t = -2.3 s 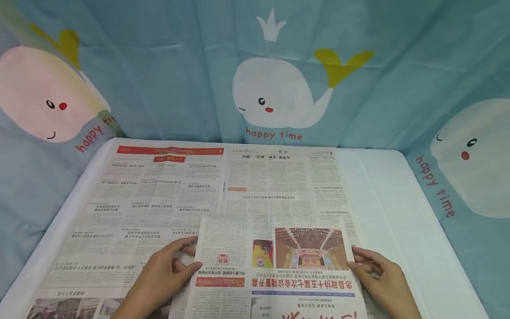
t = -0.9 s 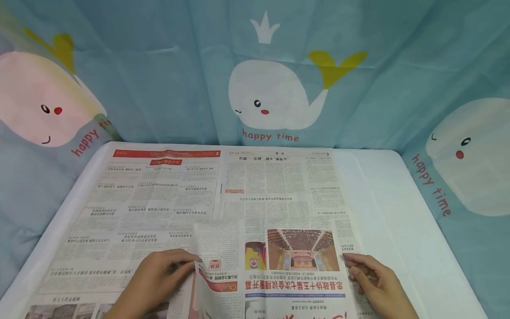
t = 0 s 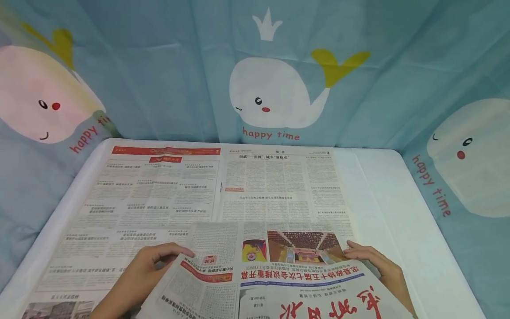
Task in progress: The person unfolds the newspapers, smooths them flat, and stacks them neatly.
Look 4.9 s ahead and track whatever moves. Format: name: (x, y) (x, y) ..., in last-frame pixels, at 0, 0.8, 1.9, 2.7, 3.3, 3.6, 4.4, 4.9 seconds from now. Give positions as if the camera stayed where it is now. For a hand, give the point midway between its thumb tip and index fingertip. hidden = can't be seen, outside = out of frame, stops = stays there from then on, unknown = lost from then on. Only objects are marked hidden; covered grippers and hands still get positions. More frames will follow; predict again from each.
newspaper with a red and orange back page: (271, 276) (274, 245) (270, 231) stops
left hand: (185, 262) (187, 229) (200, 201) (203, 208) (203, 212) (203, 214) (198, 225) (199, 223)
right hand: (343, 269) (350, 240) (337, 195) (329, 195) stops

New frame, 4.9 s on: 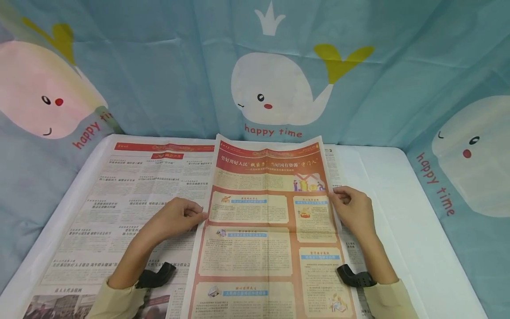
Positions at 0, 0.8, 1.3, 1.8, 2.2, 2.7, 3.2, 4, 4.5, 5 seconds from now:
newspaper with a red and orange back page: (269, 229) (268, 229) (267, 231) (273, 233) (275, 232) (277, 234) (278, 235) (258, 238) (255, 235) (246, 235)
left hand: (201, 220) (201, 218) (201, 215) (204, 216) (210, 220) (216, 221) (220, 223) (209, 214) (198, 216) (175, 224)
right hand: (328, 193) (313, 192) (262, 203) (223, 212) (214, 213) (216, 215) (224, 215) (232, 207) (253, 202) (285, 196)

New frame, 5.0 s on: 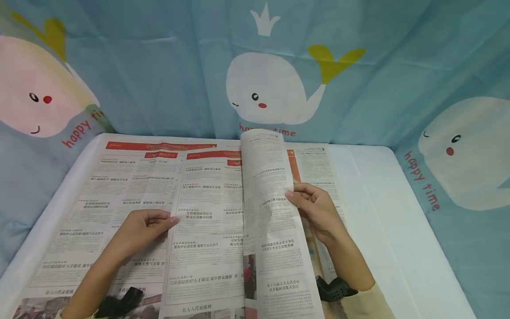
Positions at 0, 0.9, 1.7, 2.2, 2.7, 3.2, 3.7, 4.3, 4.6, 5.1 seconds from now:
newspaper with a red and orange back page: (243, 232) (253, 234) (256, 229) (266, 225) (264, 225) (265, 225) (263, 225) (263, 225) (262, 225) hidden
left hand: (171, 223) (142, 222) (109, 212) (102, 213) (104, 215) (105, 217) (105, 220) stops
right hand: (281, 193) (335, 200) (381, 194) (390, 197) (387, 197) stops

